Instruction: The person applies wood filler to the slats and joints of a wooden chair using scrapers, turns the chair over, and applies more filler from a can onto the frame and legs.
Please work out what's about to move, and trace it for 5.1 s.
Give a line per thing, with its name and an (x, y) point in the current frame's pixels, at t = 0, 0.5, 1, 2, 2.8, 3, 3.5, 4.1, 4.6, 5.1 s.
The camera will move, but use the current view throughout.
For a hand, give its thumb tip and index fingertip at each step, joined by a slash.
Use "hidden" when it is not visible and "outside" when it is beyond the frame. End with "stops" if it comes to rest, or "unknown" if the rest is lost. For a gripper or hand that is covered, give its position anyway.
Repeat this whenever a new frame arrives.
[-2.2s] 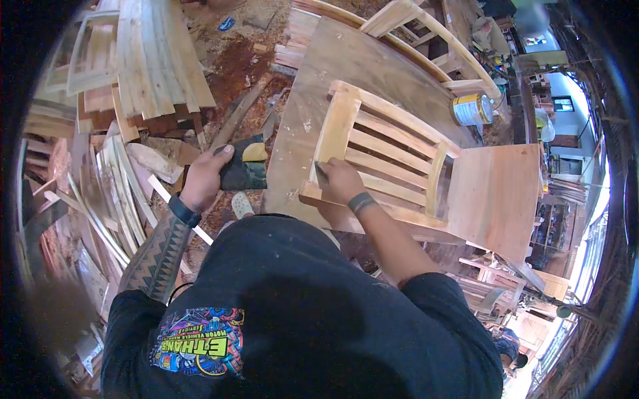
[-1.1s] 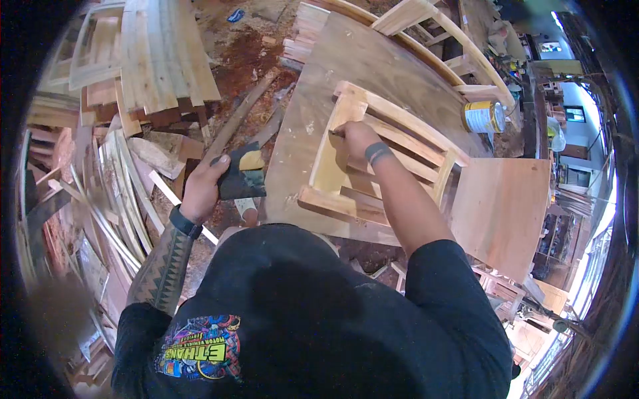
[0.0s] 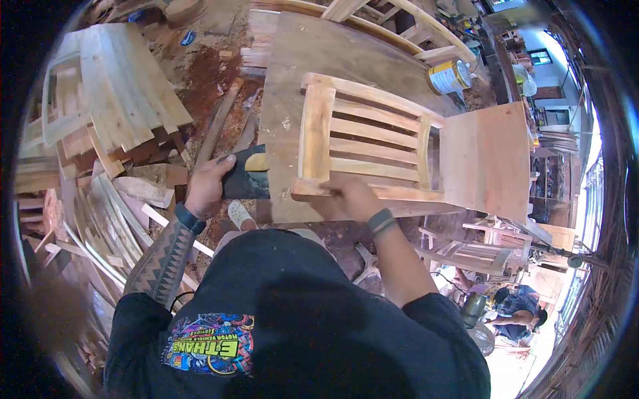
metal scraper with black grip and lump of filler: (247, 174) (277, 169) (264, 171) (241, 167) (247, 166) (243, 169) (242, 167) stops
dark metal scraper blade: (330, 190) (347, 146) (331, 147) (340, 141) (338, 141) (329, 147) (330, 127) (329, 130) (330, 108) (337, 103)
left hand: (233, 157)/(245, 159) (263, 151)/(271, 152) (248, 151)/(260, 159) (219, 151)/(231, 149) (227, 148)/(236, 148) (223, 155)/(235, 155) (219, 153)/(231, 154) (224, 148)/(238, 148) (216, 151)/(225, 149) (220, 149)/(231, 149)
right hand: (329, 197)/(324, 187) (354, 155)/(345, 144) (335, 158)/(334, 143) (345, 150)/(338, 139) (341, 149)/(336, 141) (334, 156)/(329, 147) (333, 132)/(331, 124) (334, 138)/(329, 131) (332, 115)/(332, 103) (337, 115)/(337, 103)

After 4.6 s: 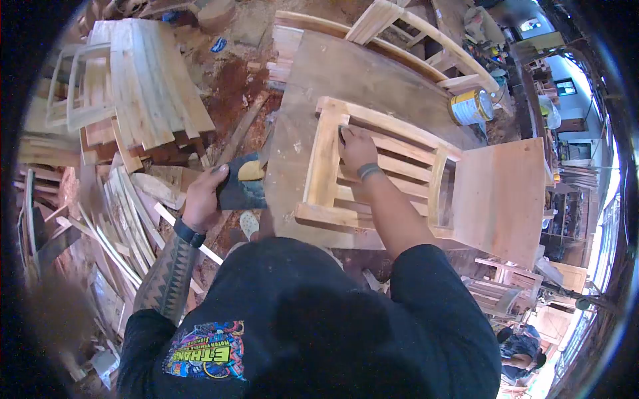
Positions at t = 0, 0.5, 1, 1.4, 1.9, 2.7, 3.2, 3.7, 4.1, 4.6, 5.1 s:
metal scraper with black grip and lump of filler: (243, 184) (241, 186) (243, 183) (243, 181) (238, 180) (238, 191) (225, 216) (264, 185) (350, 178) (409, 195) (392, 176)
dark metal scraper blade: (341, 135) (349, 130) (350, 133) (340, 133) (339, 137) (371, 123) (367, 119) (357, 155) (401, 188) (440, 206) (418, 197)
left hand: (221, 169)/(231, 168) (222, 169)/(234, 170) (223, 166)/(235, 166) (224, 164)/(238, 163) (218, 166)/(232, 163) (219, 176)/(234, 174) (202, 204)/(218, 198) (246, 167)/(269, 158) (327, 158)/(352, 149) (406, 192)/(409, 179) (393, 158)/(394, 164)
right hand: (343, 142)/(344, 130) (347, 142)/(349, 130) (351, 142)/(349, 133) (348, 142)/(342, 135) (343, 142)/(342, 138) (374, 120)/(371, 119) (365, 118)/(362, 111) (353, 163)/(342, 141) (396, 202)/(402, 173) (437, 218)/(439, 200) (407, 207)/(424, 183)

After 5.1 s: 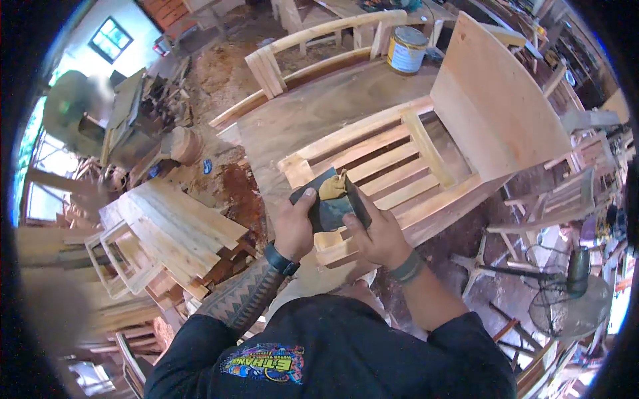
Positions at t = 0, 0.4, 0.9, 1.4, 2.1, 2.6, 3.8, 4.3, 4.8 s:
metal scraper with black grip and lump of filler: (324, 201) (286, 189) (306, 217) (297, 201) (293, 120) (287, 116) (291, 139) (282, 134) (266, 130)
dark metal scraper blade: (355, 200) (328, 219) (340, 236) (304, 237) (285, 125) (411, 90) (412, 107) (379, 113) (337, 127)
left hand: (309, 189)/(322, 189) (274, 172)/(286, 174) (298, 199)/(307, 201) (289, 183)/(300, 190) (295, 105)/(302, 115) (284, 103)/(288, 110) (289, 125)/(297, 133) (284, 121)/(290, 129) (266, 117)/(274, 123)
right hand: (348, 219)/(355, 183) (323, 224)/(331, 210) (333, 249)/(344, 230) (303, 254)/(313, 233) (288, 132)/(287, 118) (414, 93)/(415, 91) (414, 113)/(411, 106) (380, 119)/(382, 112) (336, 134)/(340, 127)

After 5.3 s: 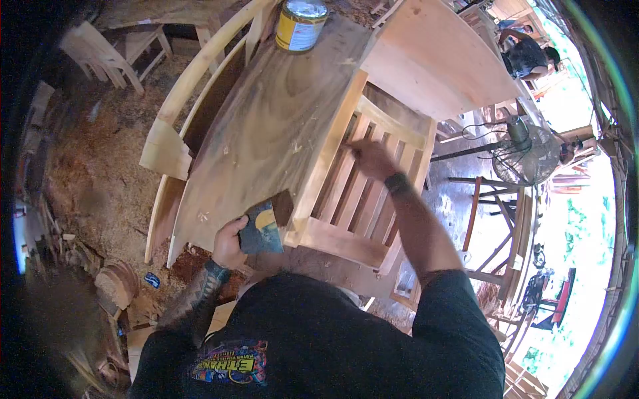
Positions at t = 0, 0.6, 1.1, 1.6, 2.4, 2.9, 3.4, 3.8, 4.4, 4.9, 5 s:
metal scraper with black grip and lump of filler: (260, 228) (249, 213) (246, 213) (252, 214) (255, 212) (246, 232) (246, 237) (245, 243) (248, 232) (244, 237) (239, 241)
dark metal scraper blade: (350, 148) (352, 67) (359, 76) (367, 74) (338, 129) (311, 185) (288, 236) (294, 243) (318, 227) (335, 215) (332, 213)
left hand: (244, 215)/(259, 215) (236, 203)/(252, 203) (232, 200)/(248, 202) (237, 201)/(250, 203) (238, 198)/(252, 199) (228, 216)/(243, 214) (232, 222)/(249, 221) (231, 226)/(248, 227) (232, 218)/(250, 214) (225, 224)/(242, 219) (221, 229)/(239, 223)
right hand: (354, 151)/(345, 146) (357, 74)/(358, 71) (364, 80)/(355, 78) (372, 77)/(367, 73) (346, 136)/(335, 130) (319, 192)/(317, 191) (294, 241)/(294, 236) (290, 254)/(290, 246) (316, 250)/(307, 238) (334, 213)/(331, 205) (331, 214)/(324, 204)

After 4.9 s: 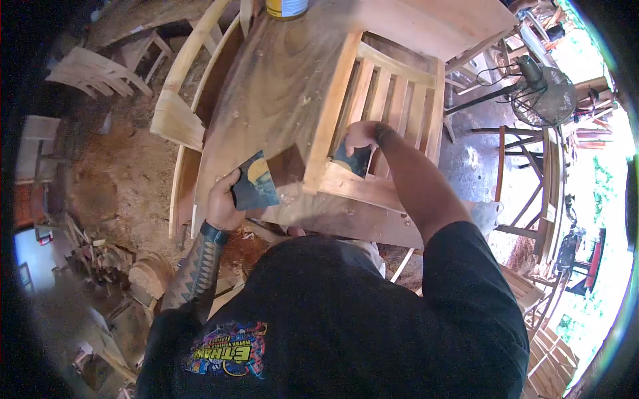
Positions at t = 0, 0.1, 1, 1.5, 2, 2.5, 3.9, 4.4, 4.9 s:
metal scraper with black grip and lump of filler: (256, 183) (252, 187) (260, 184) (260, 174) (314, 120) (286, 98) (267, 150) (283, 140) (280, 142)
dark metal scraper blade: (351, 158) (347, 154) (325, 173) (318, 177) (353, 114) (335, 139) (375, 52) (379, 63) (371, 56)
left hand: (235, 172)/(253, 165) (232, 177)/(249, 169) (241, 172)/(259, 166) (238, 163)/(260, 150) (283, 109)/(305, 101) (262, 98)/(285, 84) (252, 148)/(253, 140) (265, 131)/(273, 132) (272, 146)/(267, 133)
right hand: (349, 154)/(346, 149) (345, 154)/(339, 148) (332, 179)/(321, 172) (322, 182)/(308, 173) (363, 139)/(357, 98) (355, 151)/(344, 135) (384, 57)/(378, 54) (380, 67)/(373, 63) (377, 63)/(368, 56)

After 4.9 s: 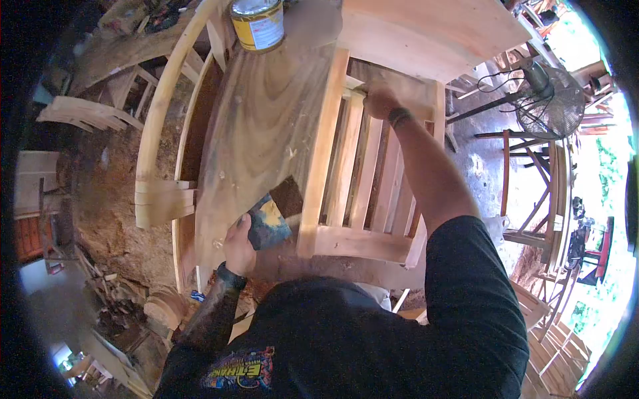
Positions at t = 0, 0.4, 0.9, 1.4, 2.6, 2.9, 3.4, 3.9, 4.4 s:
metal scraper with black grip and lump of filler: (267, 222) (271, 216) (272, 227) (276, 244) (254, 231) (233, 247) (224, 257) (263, 254) (300, 263)
dark metal scraper blade: (360, 92) (357, 110) (343, 173) (328, 237) (346, 246) (342, 225) (347, 215) (345, 236) (341, 275)
left hand: (258, 229)/(252, 212) (252, 222)/(254, 207) (247, 218)/(258, 218) (256, 241)/(262, 231) (237, 239)/(245, 222) (208, 249)/(222, 231) (200, 261)/(212, 244) (241, 252)/(253, 241) (289, 256)/(301, 250)
right hand: (368, 100)/(357, 91) (366, 119)/(355, 111) (357, 179)/(346, 168) (341, 247)/(334, 231) (349, 249)/(349, 235) (344, 224)/(349, 212) (346, 215)/(343, 197) (318, 270)/(319, 254) (362, 293)/(341, 282)

